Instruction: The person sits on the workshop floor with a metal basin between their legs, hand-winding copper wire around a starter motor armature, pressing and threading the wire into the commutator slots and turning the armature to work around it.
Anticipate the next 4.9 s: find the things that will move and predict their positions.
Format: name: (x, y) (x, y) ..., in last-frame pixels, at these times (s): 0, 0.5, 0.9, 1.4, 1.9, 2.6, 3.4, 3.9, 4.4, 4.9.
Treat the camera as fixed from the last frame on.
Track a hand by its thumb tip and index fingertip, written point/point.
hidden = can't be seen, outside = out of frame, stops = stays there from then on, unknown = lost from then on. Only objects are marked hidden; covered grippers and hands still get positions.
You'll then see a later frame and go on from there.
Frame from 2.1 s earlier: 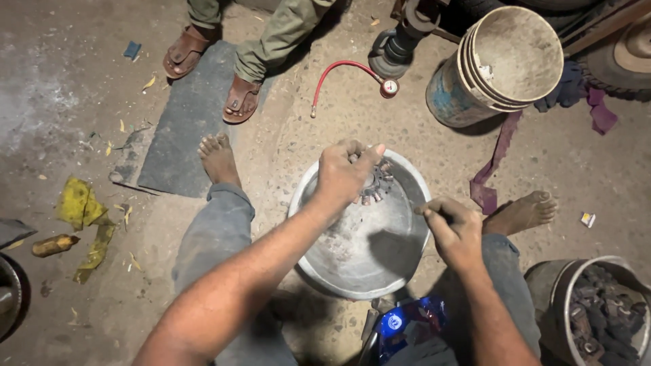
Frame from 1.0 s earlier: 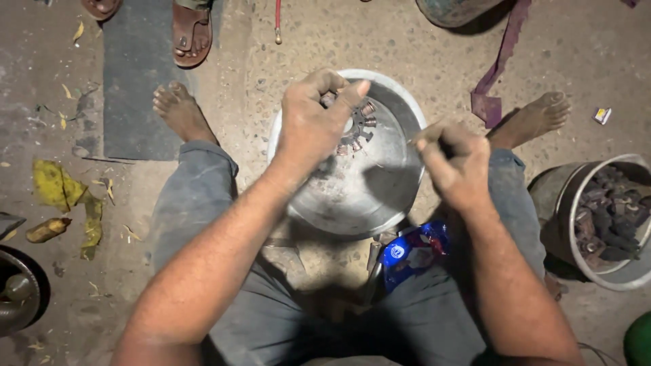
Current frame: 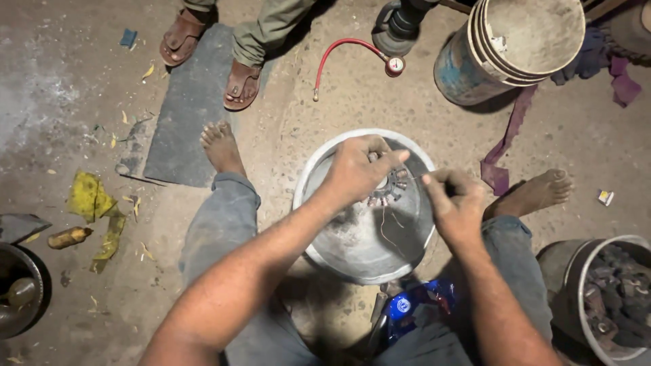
round toothed motor armature: (381, 181) (381, 184) (382, 184) (367, 164) (378, 187) (368, 171) (375, 185) stops
thin copper wire: (411, 178) (390, 221) (416, 189) (426, 197) (402, 188) (418, 202) (422, 188) (395, 228) (415, 192) (404, 233)
left hand: (403, 152)/(388, 159) (405, 161)/(390, 166) (405, 161)/(391, 166) (387, 138)/(379, 150) (398, 159)/(388, 165) (389, 145)/(379, 153) (395, 155)/(384, 163) stops
right hand: (426, 183)/(428, 185) (421, 199)/(421, 180) (429, 192)/(426, 191) (437, 199)/(441, 197) (411, 191)/(407, 189) (429, 209)/(428, 200) (433, 194)/(431, 195) (428, 206)/(426, 188) (423, 194)/(423, 196) (426, 203)/(423, 190)

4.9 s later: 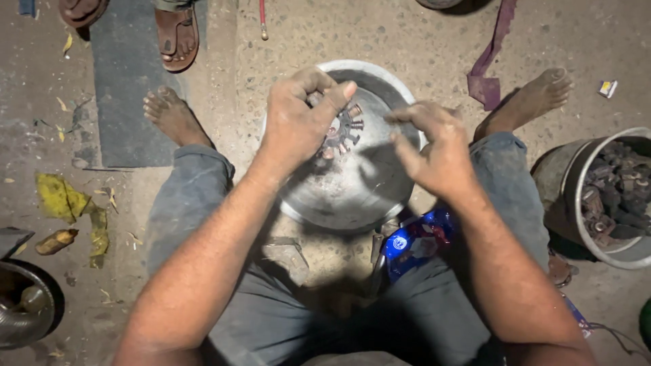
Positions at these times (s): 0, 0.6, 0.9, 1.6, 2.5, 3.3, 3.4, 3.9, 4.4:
round toothed motor armature: (335, 126) (332, 116) (332, 122) (336, 131) (340, 138) (340, 136) (343, 137) (338, 133) (343, 136)
thin copper wire: (374, 177) (388, 132) (402, 121) (375, 130) (368, 137) (371, 169) (366, 170) (389, 123) hidden
left hand: (351, 87)/(340, 98) (352, 83)/(342, 94) (347, 85)/(335, 95) (354, 97)/(343, 106) (361, 104)/(350, 113) (357, 96)/(347, 108) (362, 101)/(350, 113) (356, 95)/(343, 107) (363, 103)/(351, 114)
right hand: (396, 137)/(390, 124) (395, 132)/(394, 133) (409, 124)/(411, 125) (386, 135)/(388, 133) (377, 138)/(379, 135) (405, 137)/(402, 124) (390, 147)/(386, 127) (398, 125)/(397, 125) (381, 148)/(380, 128)

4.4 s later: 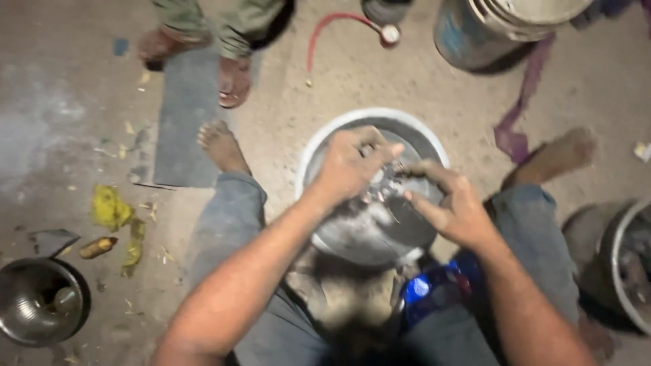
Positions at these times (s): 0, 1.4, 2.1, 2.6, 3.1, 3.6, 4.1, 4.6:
round toothed motor armature: (378, 177) (382, 184) (369, 160) (384, 178) (381, 166) (376, 168) (380, 175) (378, 160)
thin copper wire: hidden (406, 179) (415, 183) (407, 170) (417, 168) (413, 172) (421, 168) (414, 172)
left hand: (399, 149)/(387, 158) (407, 161)/(393, 164) (390, 133)/(378, 139) (409, 152)/(399, 153) (402, 142)/(389, 147) (403, 145)/(389, 150) (406, 146)/(392, 151) (399, 135)/(384, 143)
right hand: (413, 190)/(412, 172) (412, 186)/(413, 183) (421, 189)/(419, 182) (415, 170)/(414, 168) (425, 175)/(425, 168) (426, 175)/(424, 175) (436, 171)/(430, 163) (417, 194)/(406, 165)

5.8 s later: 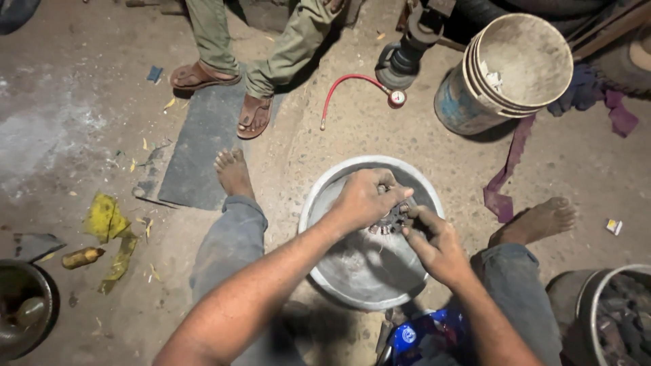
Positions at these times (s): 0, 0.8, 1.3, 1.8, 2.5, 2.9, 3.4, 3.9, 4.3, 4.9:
round toothed motor armature: (386, 211) (385, 201) (383, 206) (386, 211) (389, 210) (393, 219) (389, 214) (389, 235) (383, 219) (344, 264)
thin copper wire: (403, 229) (418, 211) (419, 210) (386, 245) (409, 222) (408, 233) (413, 228) (437, 212) (445, 218) (406, 229)
left hand: (409, 190)/(395, 192) (406, 177)/(395, 182) (410, 189)/(393, 190) (411, 190)/(395, 193) (412, 196)/(398, 194) (408, 198)/(398, 201) (406, 197)/(392, 201) (414, 217)/(396, 224) (398, 198)/(385, 201) (351, 254)/(351, 254)
right hand: (407, 232)/(407, 217) (427, 215)/(427, 211) (430, 218)/(428, 214) (411, 227)/(415, 213) (415, 221)/(418, 220) (416, 233)/(416, 230) (422, 232)/(420, 228) (451, 218)/(448, 216) (458, 219)/(456, 220) (418, 230)/(414, 225)

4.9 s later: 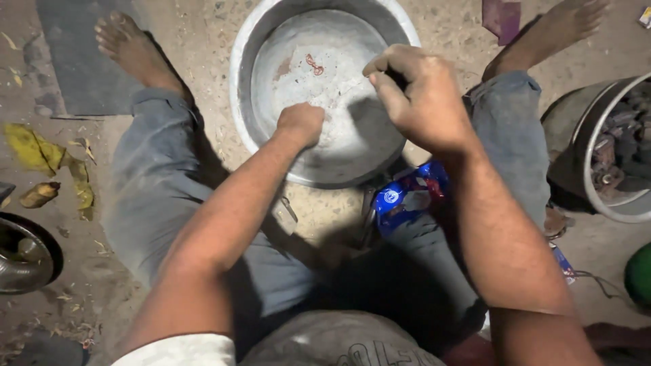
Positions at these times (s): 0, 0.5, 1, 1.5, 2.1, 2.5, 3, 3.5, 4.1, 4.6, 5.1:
round toothed motor armature: (308, 136) (302, 132) (293, 127) (279, 118) stops
thin copper wire: (362, 78) (349, 48) (337, 20) outside outside outside outside outside outside outside outside
left hand: (316, 123)/(316, 122) (360, 32)/(360, 48) outside outside outside outside outside outside outside outside outside
right hand: (378, 76)/(373, 70) (400, 35)/(402, 25) (349, 71)/(344, 61) (358, 73)/(356, 90) (365, 79)/(364, 72) (358, 69)/(356, 90) (337, 89)/(341, 100) (330, 94)/(331, 102) (326, 113)/(331, 111) (337, 93)/(342, 93) (336, 96)/(339, 111)

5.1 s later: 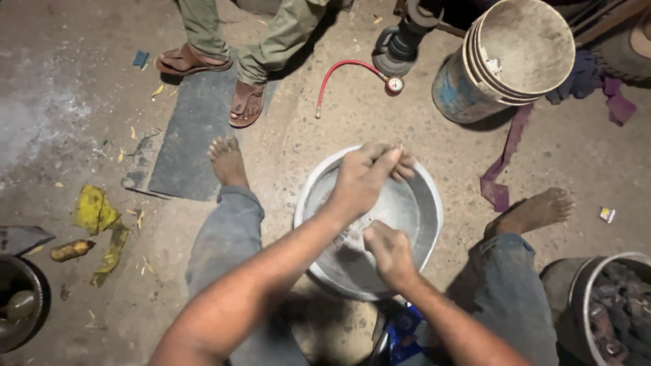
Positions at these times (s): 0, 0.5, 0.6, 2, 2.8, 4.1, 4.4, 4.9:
thin copper wire: (398, 163) (402, 168) (403, 178) (395, 164) (421, 190) (400, 198) (409, 213) (419, 191)
left hand: (398, 159)/(407, 164) (404, 162)/(412, 170) (408, 172)/(409, 174) (392, 155)/(406, 160) (426, 194)/(423, 189) (405, 179)/(392, 185) (413, 187)/(402, 191) (416, 172)/(406, 178)
right hand: (376, 227)/(375, 238) (384, 220)/(385, 230) (392, 221)/(395, 227) (402, 204)/(402, 215) (409, 205)/(419, 170) (396, 205)/(404, 192) (409, 208)/(405, 218) (401, 216)/(395, 217)

